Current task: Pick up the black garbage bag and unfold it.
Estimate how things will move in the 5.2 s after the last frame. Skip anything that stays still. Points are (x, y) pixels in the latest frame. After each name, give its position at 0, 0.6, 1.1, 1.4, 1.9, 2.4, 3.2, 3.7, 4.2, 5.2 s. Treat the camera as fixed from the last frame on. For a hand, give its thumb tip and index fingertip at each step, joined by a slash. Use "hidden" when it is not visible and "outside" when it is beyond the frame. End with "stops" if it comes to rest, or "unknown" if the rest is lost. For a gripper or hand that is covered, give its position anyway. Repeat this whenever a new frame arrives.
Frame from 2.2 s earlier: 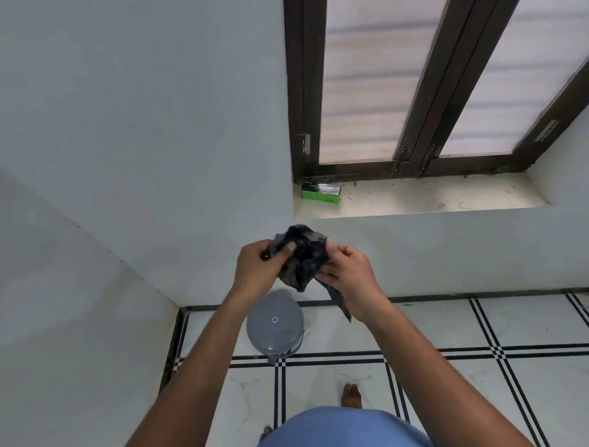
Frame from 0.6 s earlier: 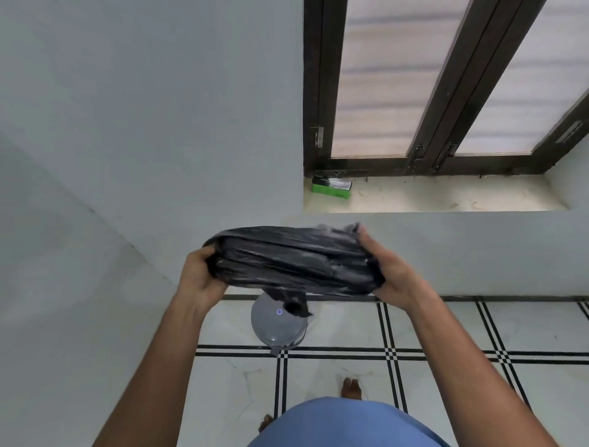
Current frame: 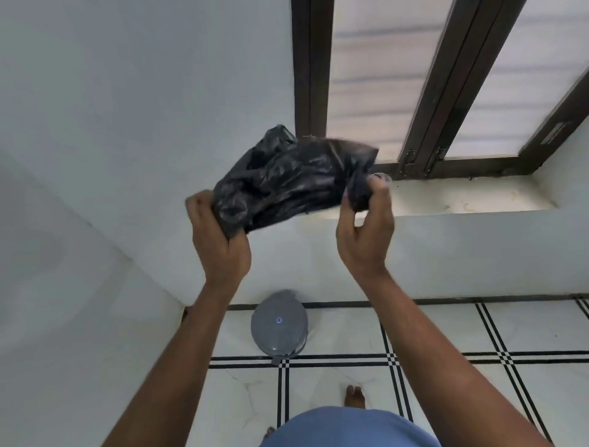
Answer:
black garbage bag: (293, 180) (306, 322) (301, 316) (290, 290) (293, 336) (287, 260) (276, 363) (257, 253) (300, 377) (328, 307)
left hand: (230, 220)/(226, 200) (287, 288)/(295, 273) (241, 267)/(256, 272) (233, 249)/(235, 247) (251, 297)/(246, 309) (247, 284)/(249, 292) (200, 343)/(200, 345) (195, 293)/(201, 262) (231, 337)/(250, 328) (266, 304)/(282, 289)
right hand: (349, 197)/(355, 187) (287, 296)/(288, 249) (327, 311)/(334, 305) (344, 242)/(330, 228) (331, 308)/(334, 315) (326, 300)/(327, 305) (348, 334)/(339, 318) (327, 273)/(324, 236) (347, 339)/(331, 334) (376, 308)/(370, 284)

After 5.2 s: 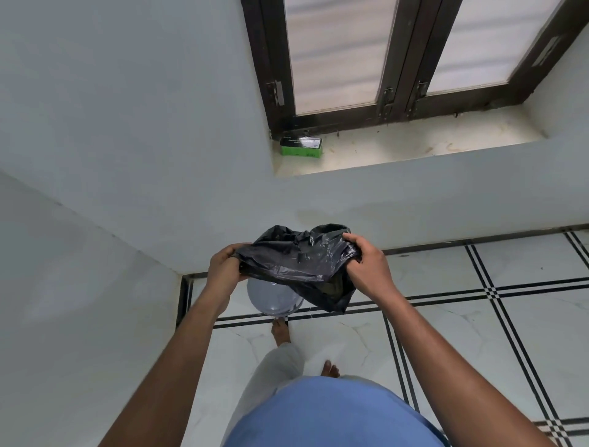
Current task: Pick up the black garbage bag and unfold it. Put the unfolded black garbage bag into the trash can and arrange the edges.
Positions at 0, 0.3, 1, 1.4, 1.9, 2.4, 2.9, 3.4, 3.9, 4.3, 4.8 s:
black garbage bag: (302, 263) (295, 256) (280, 264) (276, 285) (261, 291) (259, 278) (262, 278) (269, 284) (275, 283) (270, 282) (266, 290)
left hand: (238, 266)/(253, 250) (235, 266)/(251, 250) (232, 274)/(246, 264) (240, 301)/(253, 295) (227, 285)/(237, 284) (244, 281)/(247, 272) (244, 285)/(251, 281) (259, 277)/(265, 278) (262, 273)/(265, 276) (240, 278)/(244, 277) (246, 295)/(245, 302)
right hand: (350, 259)/(344, 236) (347, 263)/(340, 239) (303, 269)/(297, 256) (283, 275)/(283, 284) (283, 268)/(276, 280) (274, 278)/(267, 281) (266, 279)/(255, 285) (278, 274)/(272, 284) (284, 274)/(288, 279) (293, 276)/(294, 280) (286, 295)/(288, 295)

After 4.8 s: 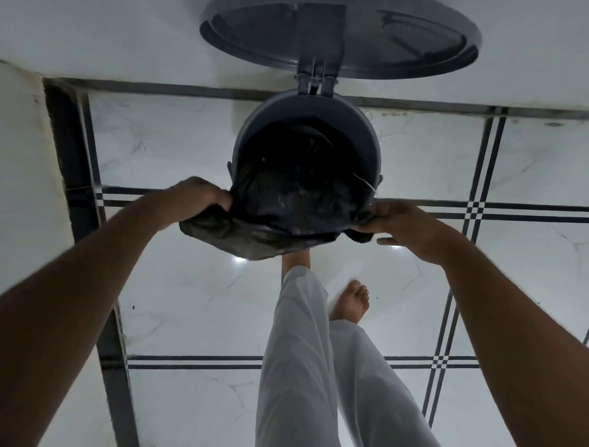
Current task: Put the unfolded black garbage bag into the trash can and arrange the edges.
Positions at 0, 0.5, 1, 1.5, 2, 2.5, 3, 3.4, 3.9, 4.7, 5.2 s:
black garbage bag: (290, 198) (286, 179) (305, 196) (303, 204) (302, 208) (296, 183) (300, 169) (302, 168) (304, 159) stops
left hand: (233, 206)/(228, 214) (214, 147)/(212, 147) (219, 173)/(204, 206) (211, 204)/(195, 217) (196, 215)/(221, 216) (208, 157)/(225, 157) (237, 116)/(248, 148) (207, 110)/(221, 112) (255, 111)/(250, 106) (271, 90)/(260, 128) (206, 106)/(211, 118)
right hand: (351, 229)/(352, 220) (393, 184)/(391, 178) (386, 217)/(378, 215) (380, 182)/(372, 182) (374, 194)/(365, 195) (383, 164)/(371, 182) (389, 132)/(388, 163) (398, 129)/(397, 128) (362, 122)/(364, 125) (373, 102)/(377, 127) (377, 146)/(399, 143)

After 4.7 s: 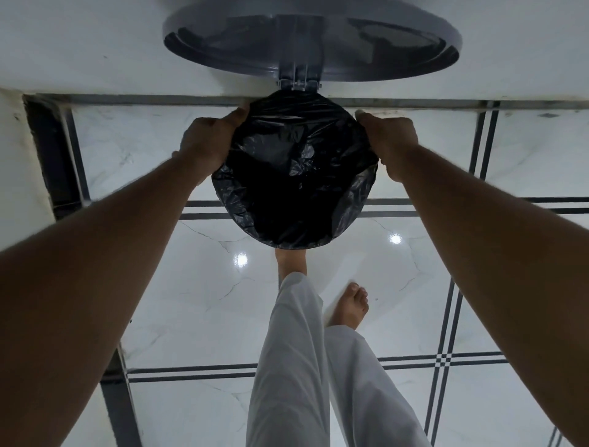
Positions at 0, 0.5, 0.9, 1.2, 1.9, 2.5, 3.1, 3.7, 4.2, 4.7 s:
black garbage bag: (294, 170) (292, 169) (297, 167) (299, 165) (294, 159) (287, 156) (288, 154) (300, 173) stops
left hand: (251, 100)/(243, 138) (185, 119)/(192, 131) (297, 168)/(290, 127) (285, 182)/(279, 188) (298, 191)/(295, 169) (306, 191)/(286, 171) (312, 181)/(297, 169) (267, 156)/(245, 120) (263, 89)/(261, 115) (222, 195)/(220, 192)
right hand: (357, 106)/(363, 130) (363, 151)/(386, 146) (348, 167)/(379, 153) (351, 172)/(377, 154) (320, 204)/(328, 170) (330, 201)/(338, 174) (342, 210)/(342, 177) (340, 133)/(364, 110) (351, 105)/(343, 139) (361, 207)/(358, 212)

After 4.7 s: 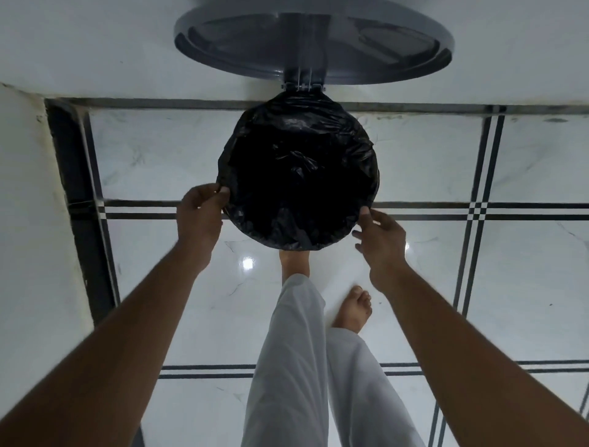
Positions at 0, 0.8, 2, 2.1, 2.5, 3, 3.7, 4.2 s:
round grey trash can lid: (314, 42) (314, 42) (314, 42) (314, 42) (314, 42) (314, 42) (305, 62) (302, 168)
left hand: (227, 193)/(225, 190) (207, 169)/(207, 172) (265, 94)/(272, 117) (262, 89)/(269, 117) (273, 87)/(273, 111) (286, 153)/(292, 162) (239, 78)/(223, 48) (282, 235)/(256, 213)
right hand: (362, 207)/(360, 212) (399, 182)/(392, 170) (345, 112)/(340, 120) (345, 108)/(339, 122) (340, 99)/(332, 122) (348, 140)/(341, 136) (438, 73)/(426, 70) (339, 237)/(356, 209)

